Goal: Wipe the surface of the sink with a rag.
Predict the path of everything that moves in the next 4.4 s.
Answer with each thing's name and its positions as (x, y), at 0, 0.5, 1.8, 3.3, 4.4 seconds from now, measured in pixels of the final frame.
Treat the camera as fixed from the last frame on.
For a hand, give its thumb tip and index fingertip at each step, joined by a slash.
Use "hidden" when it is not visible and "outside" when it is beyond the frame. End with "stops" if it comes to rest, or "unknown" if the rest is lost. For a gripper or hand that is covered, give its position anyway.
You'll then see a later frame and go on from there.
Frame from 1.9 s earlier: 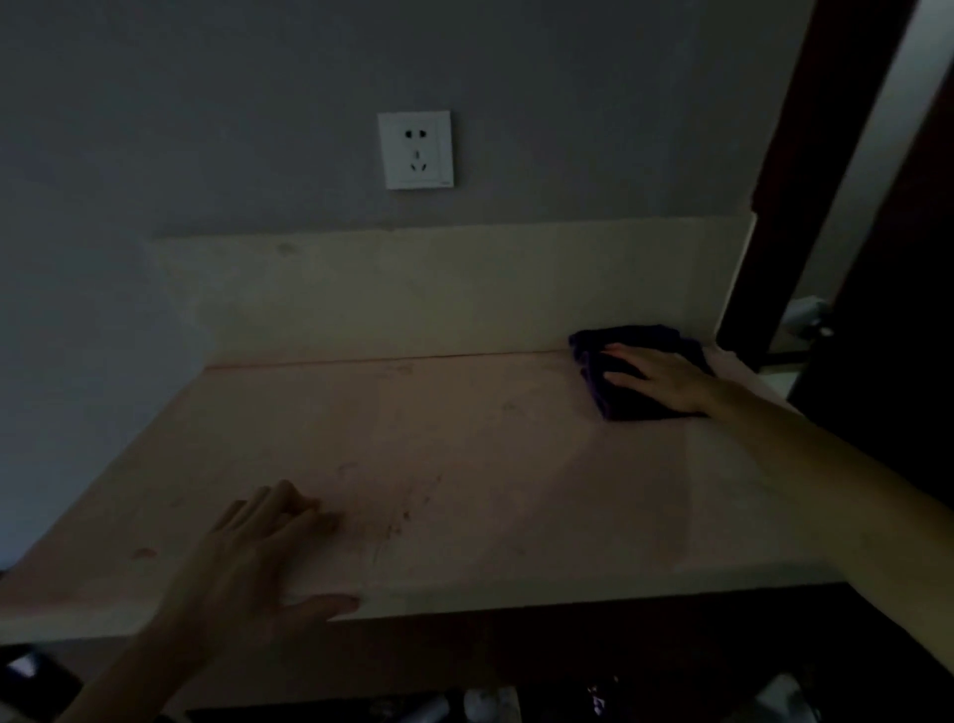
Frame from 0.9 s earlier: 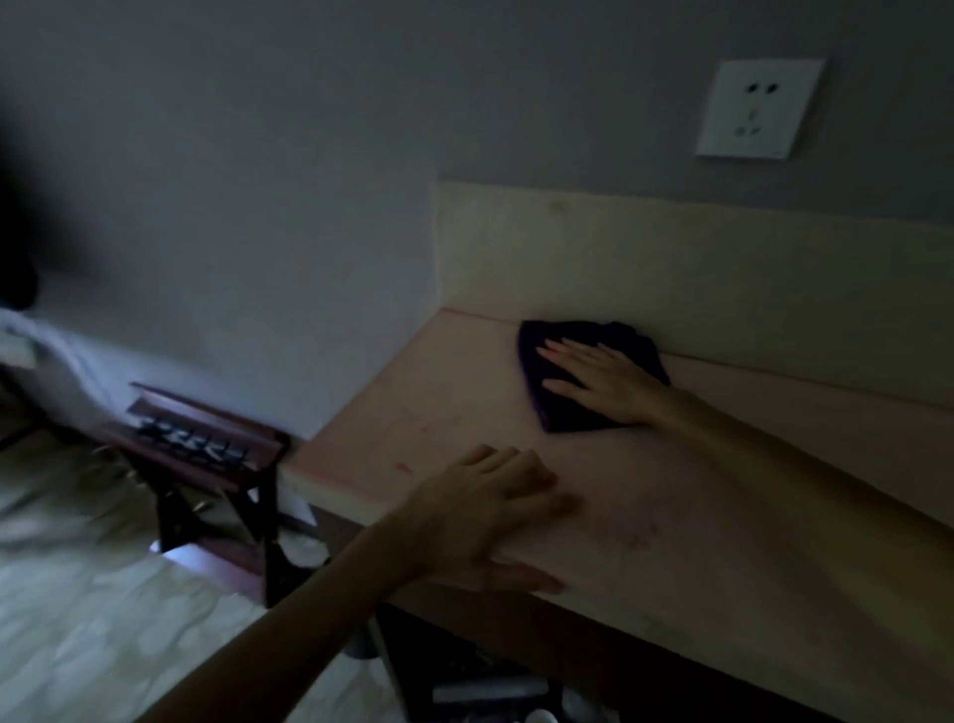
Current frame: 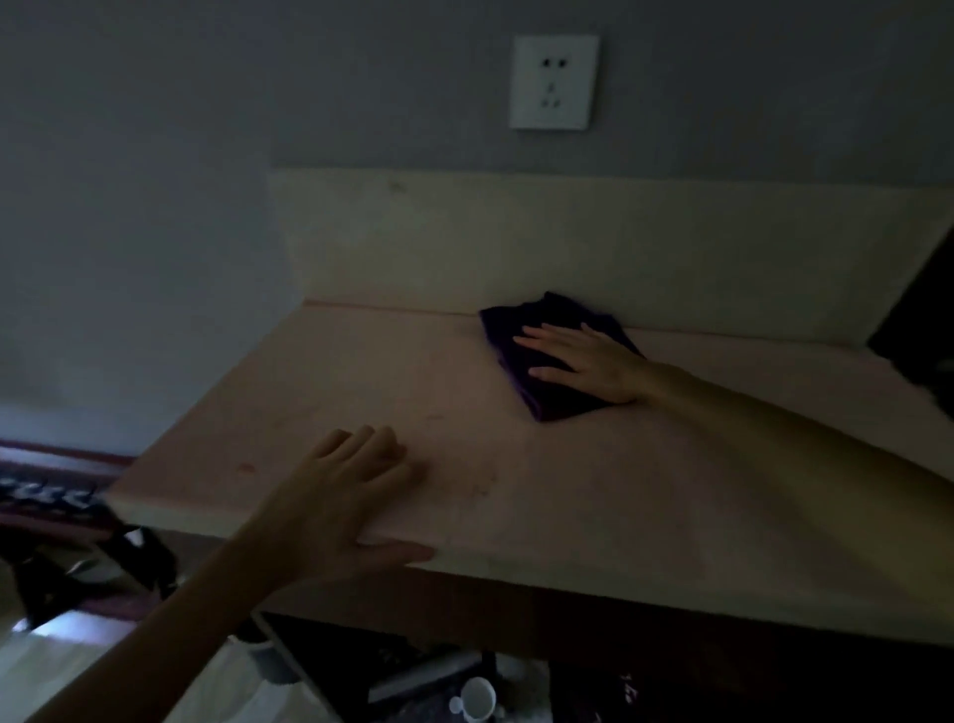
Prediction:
dark purple rag: (559, 355) (878, 440) (283, 398) (169, 455) (948, 508)
left hand: (426, 547)/(419, 468) (420, 543)/(413, 466) (363, 546)/(374, 497) (36, 456)/(62, 448) (795, 541)/(764, 496)
right hand: (533, 372)/(518, 338) (838, 448)/(819, 403) (270, 432)/(249, 396) (145, 471)/(187, 411) (869, 516)/(831, 449)

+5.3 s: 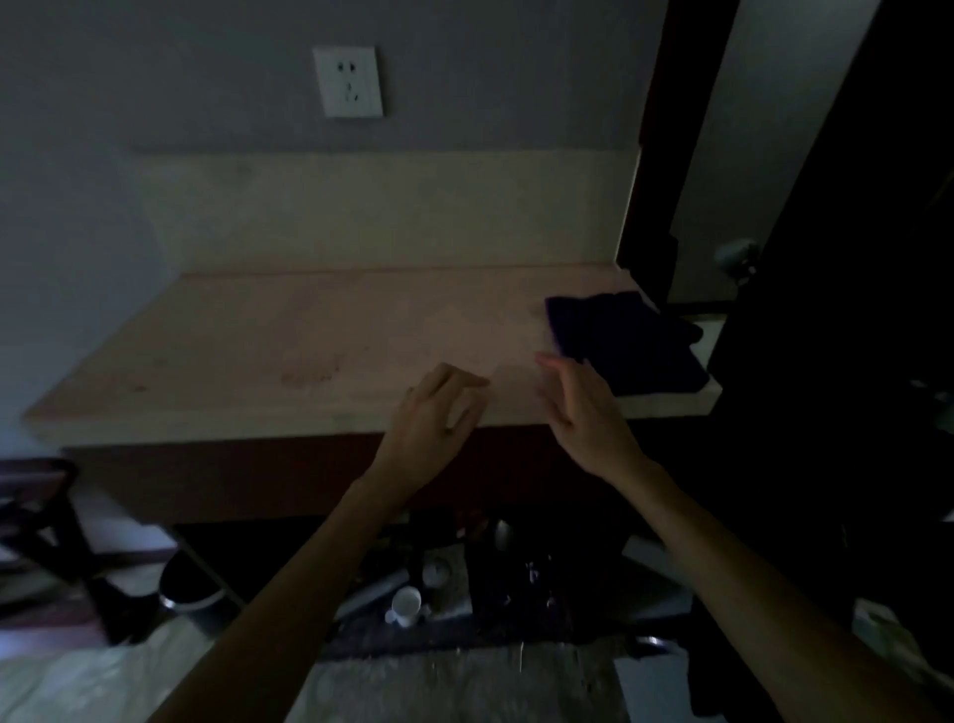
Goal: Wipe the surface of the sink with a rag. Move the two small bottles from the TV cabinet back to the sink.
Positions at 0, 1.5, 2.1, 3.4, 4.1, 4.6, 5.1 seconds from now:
left hand: (481, 398)/(485, 384) outside outside unknown
right hand: (536, 387)/(539, 357) outside outside outside outside outside outside

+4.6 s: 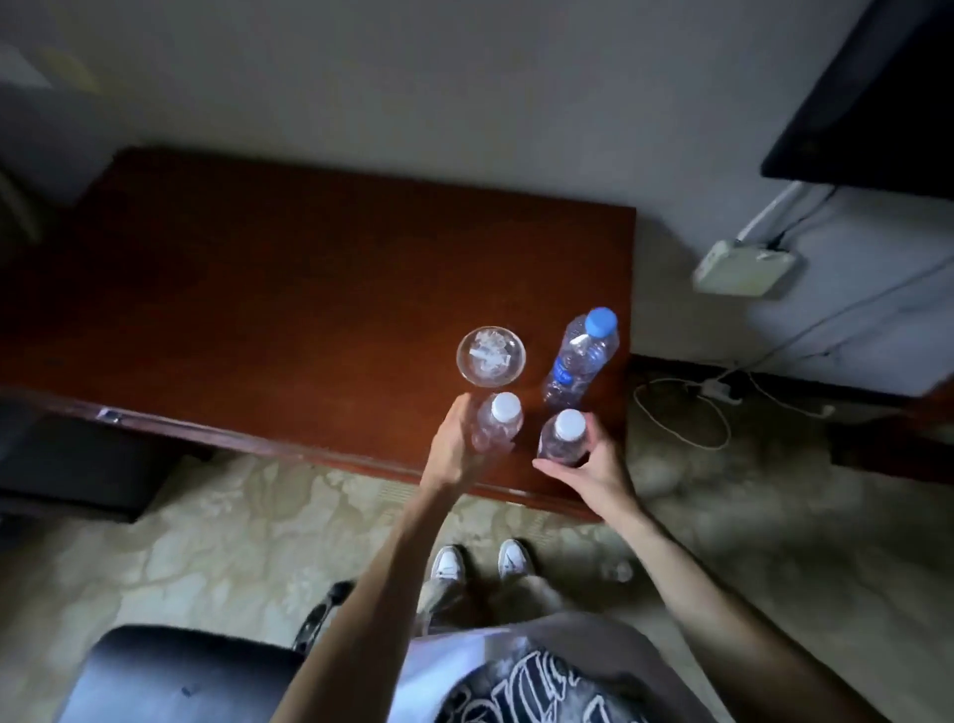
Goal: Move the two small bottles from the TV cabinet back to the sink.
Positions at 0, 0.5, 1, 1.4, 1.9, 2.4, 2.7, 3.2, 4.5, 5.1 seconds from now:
small clear bottle with white cap: (496, 425) (634, 490) outside outside outside outside outside outside outside outside
small clear bottle with white cap: (563, 441) (725, 590) outside outside outside outside outside outside outside outside
left hand: (512, 447)/(488, 406) (646, 525)/(638, 485) outside outside outside outside outside outside outside outside
right hand: (532, 467)/(558, 427) (680, 580)/(734, 575) outside unknown

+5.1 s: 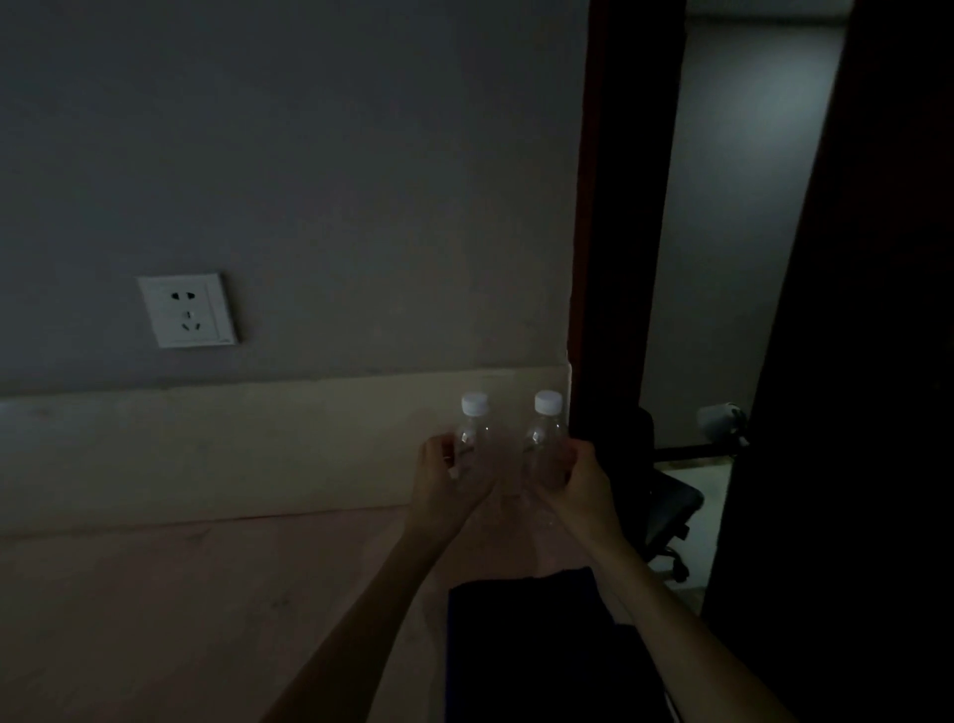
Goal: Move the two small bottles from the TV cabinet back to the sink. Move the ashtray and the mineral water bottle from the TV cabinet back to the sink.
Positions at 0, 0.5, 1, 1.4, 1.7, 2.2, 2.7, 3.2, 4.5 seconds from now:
left hand: (480, 458)/(468, 447) (439, 486)/(405, 458) outside unknown
right hand: (519, 471)/(555, 445) (511, 479)/(546, 461) outside outside outside outside unknown

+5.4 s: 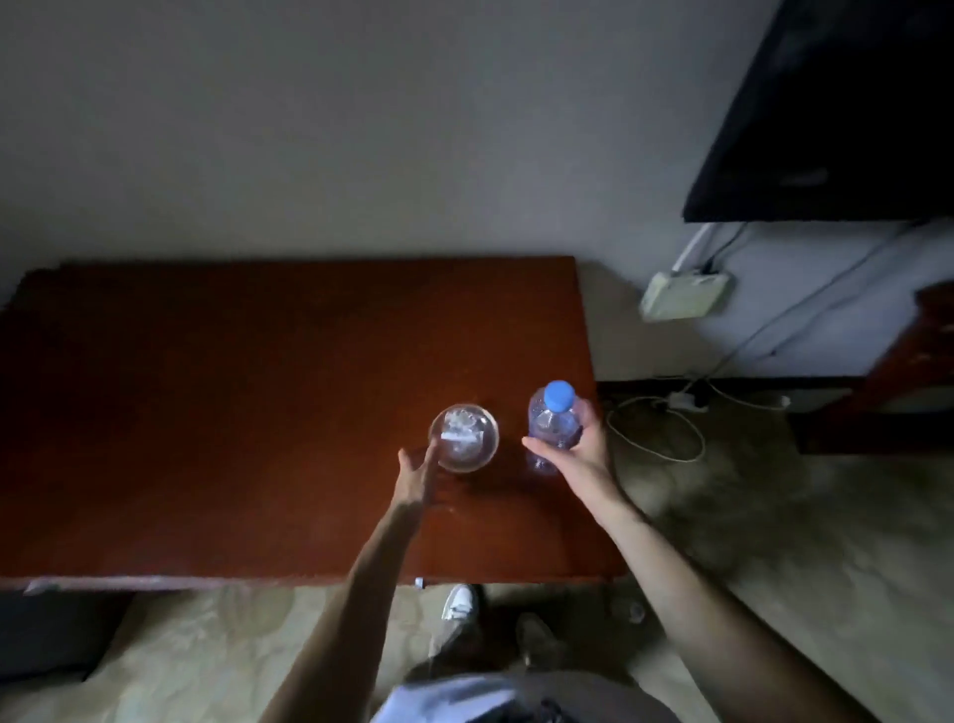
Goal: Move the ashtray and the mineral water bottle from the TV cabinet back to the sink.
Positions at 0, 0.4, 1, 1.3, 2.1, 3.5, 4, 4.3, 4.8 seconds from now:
mineral water bottle with blue cap: (552, 428) (606, 460) outside outside outside outside outside outside outside
round glass ashtray: (464, 437) (560, 477) (739, 550) outside outside outside outside outside outside
right hand: (526, 447)/(557, 409) (577, 464)/(613, 446) (905, 720)/outside outside outside outside outside outside outside

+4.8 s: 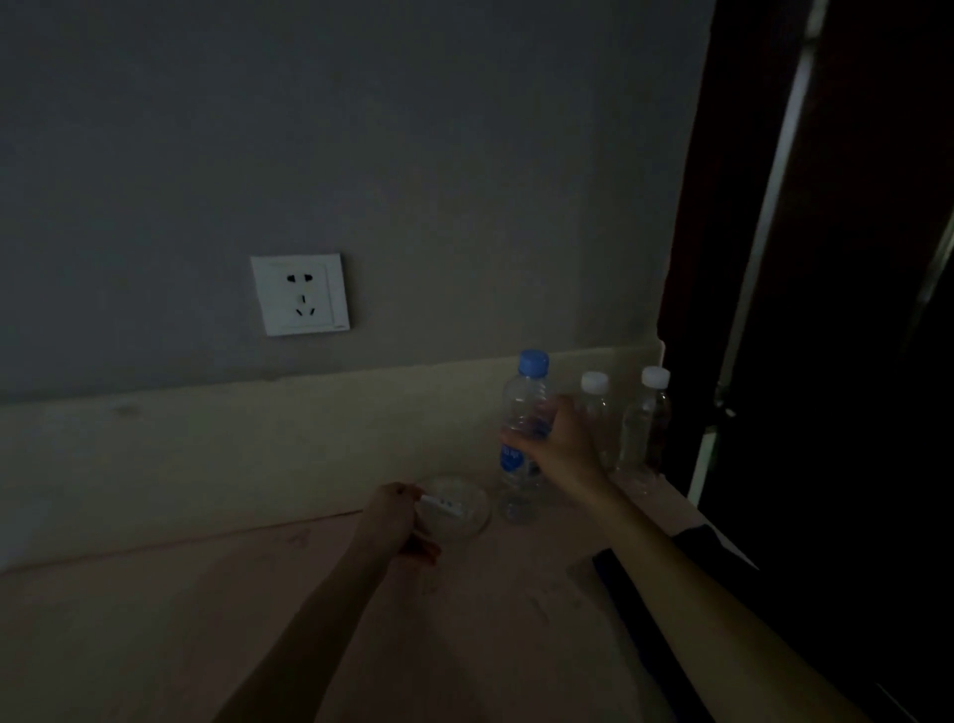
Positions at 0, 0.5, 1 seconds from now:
left hand: (411, 494)/(424, 503) (401, 498)/(415, 514) (356, 508)/(343, 523)
right hand: (501, 432)/(530, 406) (497, 438)/(525, 407) (548, 454)/(586, 424)

